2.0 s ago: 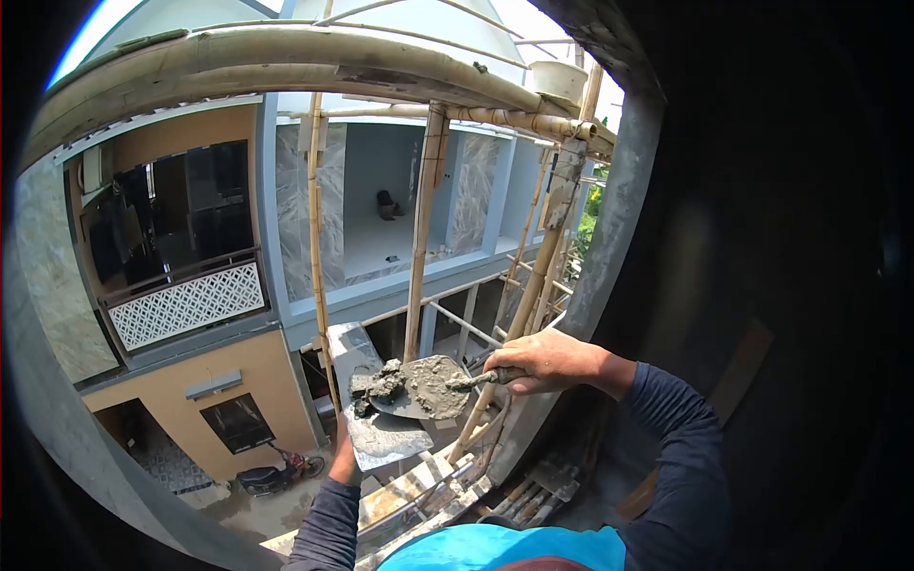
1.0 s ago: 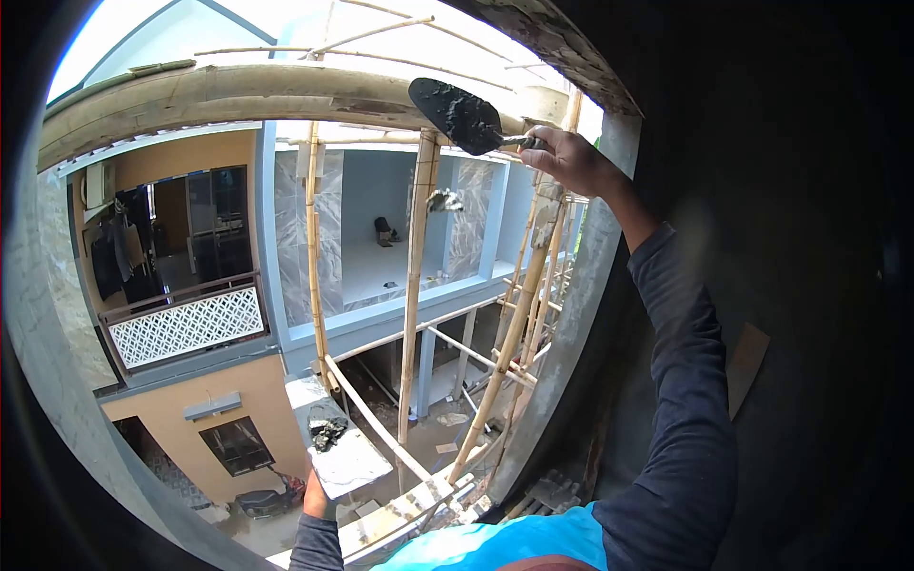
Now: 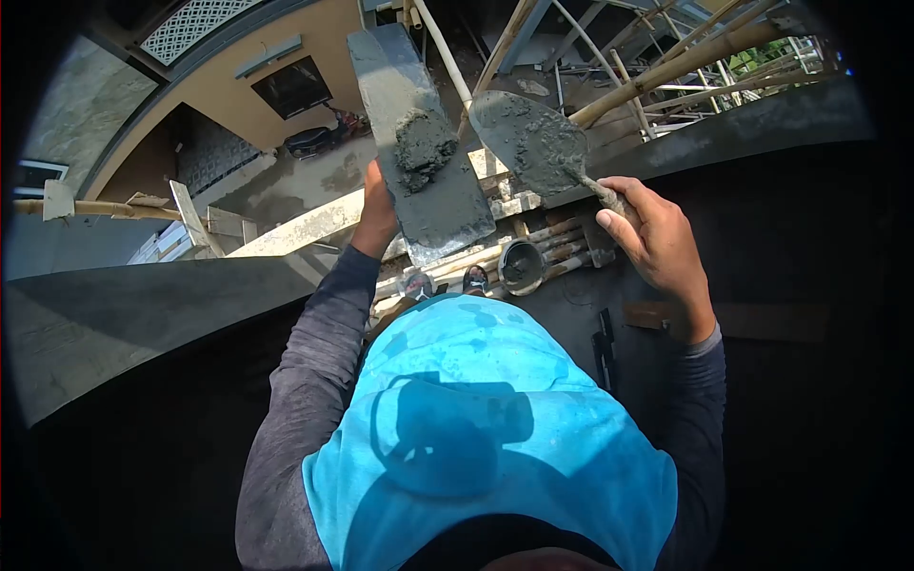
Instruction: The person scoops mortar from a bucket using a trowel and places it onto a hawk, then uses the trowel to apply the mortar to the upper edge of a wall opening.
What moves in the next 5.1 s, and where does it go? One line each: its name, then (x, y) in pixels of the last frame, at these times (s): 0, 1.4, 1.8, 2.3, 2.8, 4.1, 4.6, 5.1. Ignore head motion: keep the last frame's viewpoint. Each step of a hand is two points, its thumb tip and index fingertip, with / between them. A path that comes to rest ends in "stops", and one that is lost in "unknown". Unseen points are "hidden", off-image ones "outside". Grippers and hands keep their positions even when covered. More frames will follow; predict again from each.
pointed trowel with wooden handle: (546, 154) (535, 184) (530, 172) (679, 92) hidden (597, 84) (569, 180) (748, 206)
rectangular metal hawk: (421, 150) (428, 151) hidden hidden hidden (446, 167) (443, 158) (404, 136)
left hand: (410, 152)/(426, 142) (433, 170)/(431, 149) unknown
right hand: (603, 212)/(608, 182) (596, 238)/(601, 205) (599, 223)/(595, 192) (761, 189)/(750, 122) unknown

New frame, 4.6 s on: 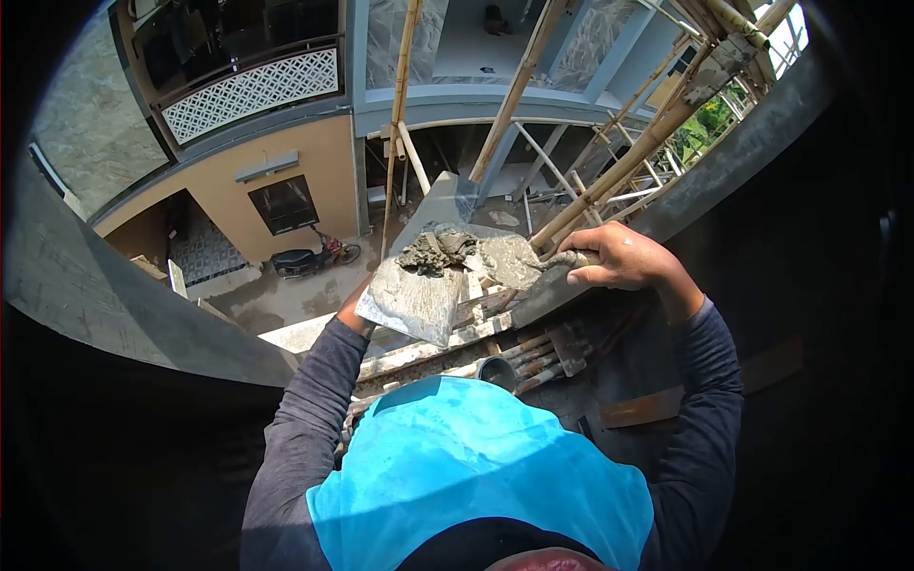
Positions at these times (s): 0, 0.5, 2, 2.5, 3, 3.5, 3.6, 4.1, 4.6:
pointed trowel with wooden handle: (511, 261) (598, 225) hidden hidden hidden hidden hidden hidden (519, 251)
rectangular metal hawk: (426, 261) (397, 243) (404, 264) (398, 265) (394, 270) (407, 268) (411, 267) (451, 246) (417, 214)
left hand: (403, 253)/(427, 252) (381, 246)/(402, 240) (376, 271)/(396, 264) (371, 279)/(388, 270) (366, 280)/(385, 272) (378, 277)/(399, 270) (383, 274)/(405, 268) (428, 243)/(449, 242) (414, 223)/(418, 210)
right hand: (577, 277)/(567, 247) (684, 242)/(660, 210) unknown

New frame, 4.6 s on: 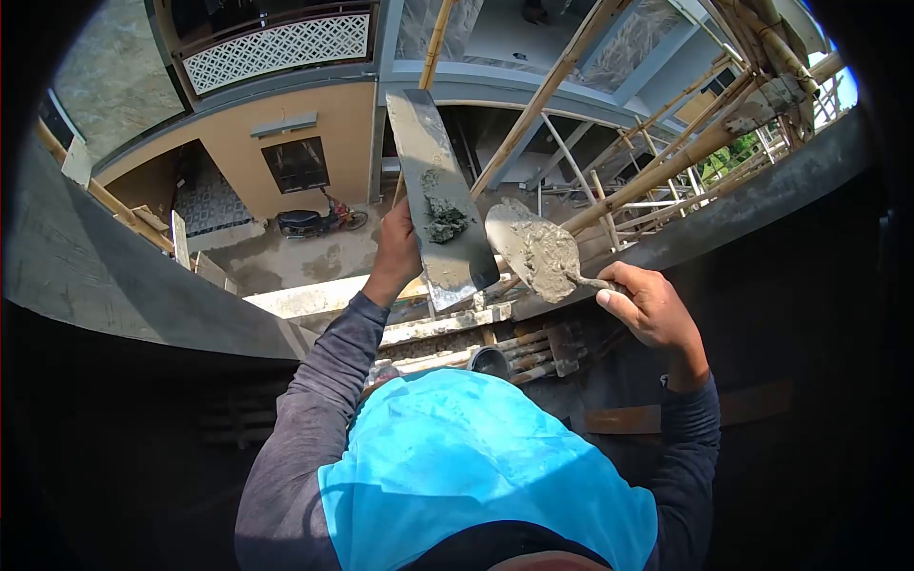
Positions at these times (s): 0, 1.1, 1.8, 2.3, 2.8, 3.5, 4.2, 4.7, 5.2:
pointed trowel with wooden handle: (546, 261) (541, 264) hidden hidden hidden hidden (720, 304) (583, 300) (535, 312)
rectangular metal hawk: (440, 203) (424, 247) (360, 271) (394, 290) (393, 294) (401, 300) (424, 278) (501, 285) (479, 268)
left hand: (436, 212)/(441, 198) (391, 239)/(414, 226) (341, 279)/(350, 261) (376, 294)/(387, 279) (368, 301)/(380, 288) (381, 302)/(392, 288) (421, 286)/(427, 273) (491, 273)/(500, 282) (467, 258)/(482, 263)

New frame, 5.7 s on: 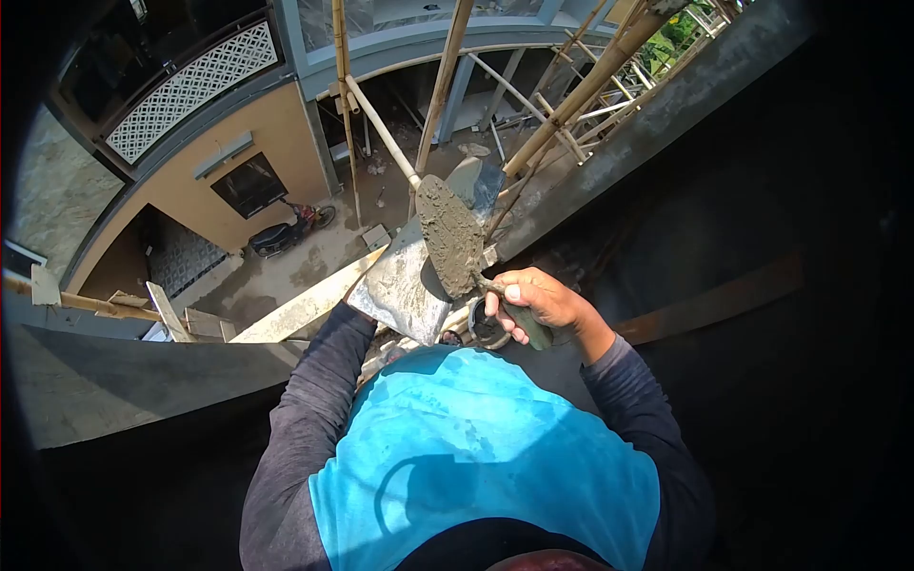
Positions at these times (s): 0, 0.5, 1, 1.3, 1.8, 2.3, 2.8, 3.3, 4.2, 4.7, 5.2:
pointed trowel with wooden handle: (457, 250) (470, 283) (448, 215) (462, 233) (527, 201) (525, 200) (500, 220) (506, 242) (522, 205) (504, 229) (515, 245)
rectangular metal hawk: (417, 264) (390, 238) (419, 259) (404, 257) (400, 229) (435, 249) (445, 269) (437, 272) (437, 265) (433, 271) (445, 273)
left hand: (412, 237)/(429, 235) (377, 230)/(399, 224) (441, 262)/(443, 241) (435, 263)/(442, 242) (360, 212)/(402, 200) (437, 268)/(445, 241) (483, 287)/(484, 260) (468, 265)/(486, 248) (471, 262)/(478, 237) (467, 264)/(472, 239) (468, 264)/(477, 245)
right hand: (508, 286)/(494, 308) (513, 306)/(508, 325) (463, 263)/(475, 236) (468, 272)/(481, 246) (543, 257)/(521, 256) (494, 256)/(503, 233) (487, 254)/(506, 229) (492, 271)/(513, 246) (560, 242)/(532, 271) (546, 258)/(528, 292) (554, 275)/(536, 307)

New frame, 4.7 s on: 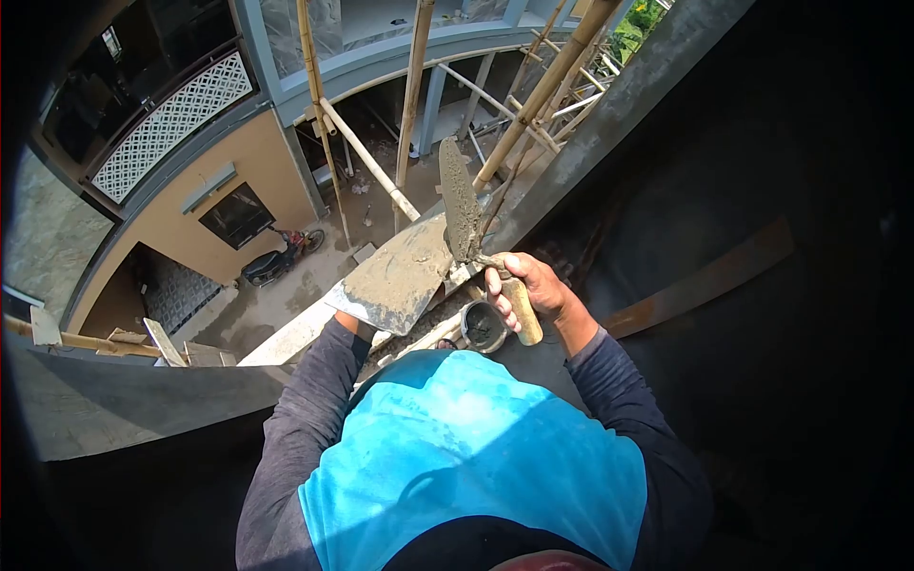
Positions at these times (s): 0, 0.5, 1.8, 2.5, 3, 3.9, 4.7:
pointed trowel with wooden handle: (463, 226) (476, 240) (514, 194) (461, 273) (645, 8) hidden hidden
rectangular metal hawk: (398, 274) (410, 274) (367, 268) (391, 251) (357, 247) (342, 274) (345, 275)
left hand: (430, 264)/(434, 240) (431, 263)/(439, 245) (353, 237)/(378, 232) (392, 270)/(399, 261) (339, 243)/(360, 254) (331, 283)/(346, 291) (335, 286)/(345, 287)
right hand: (507, 249)/(494, 284) (518, 265)/(505, 299) (542, 241)/(547, 217) (503, 304)/(506, 286) (690, 92)/(686, 82) unknown

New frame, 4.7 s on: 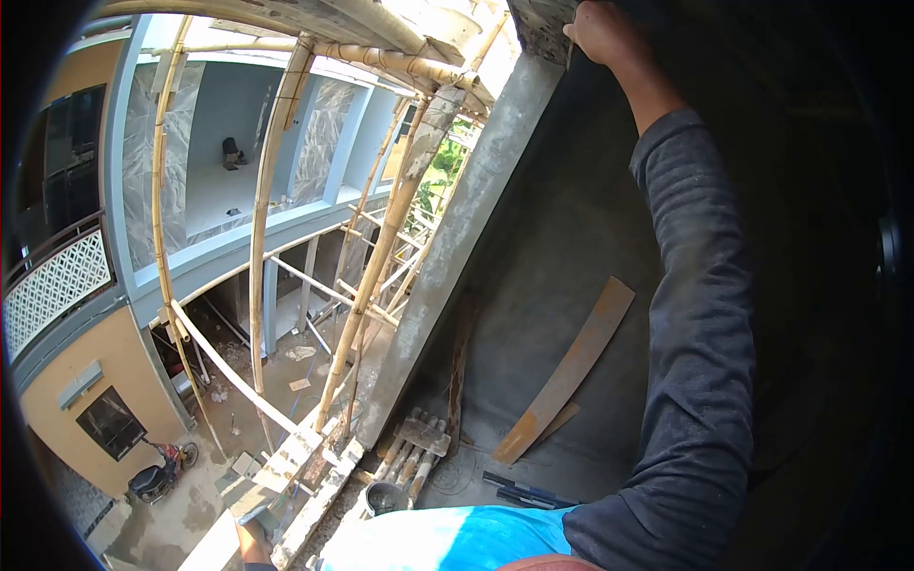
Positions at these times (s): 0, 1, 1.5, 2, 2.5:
pointed trowel with wooden handle: (560, 24) (561, 34) (561, 36) (596, 37) (568, 36)
rectangular metal hawk: (250, 490) (260, 494) (249, 499) (255, 509) (264, 508)
left hand: (245, 501)/(253, 501) (245, 504)/(257, 505) (243, 513)/(258, 516) stops
right hand: (574, 26)/(592, 24) (563, 48)/(583, 53) (560, 40)/(577, 50) (597, 60)/(615, 69) (564, 46)/(584, 65)

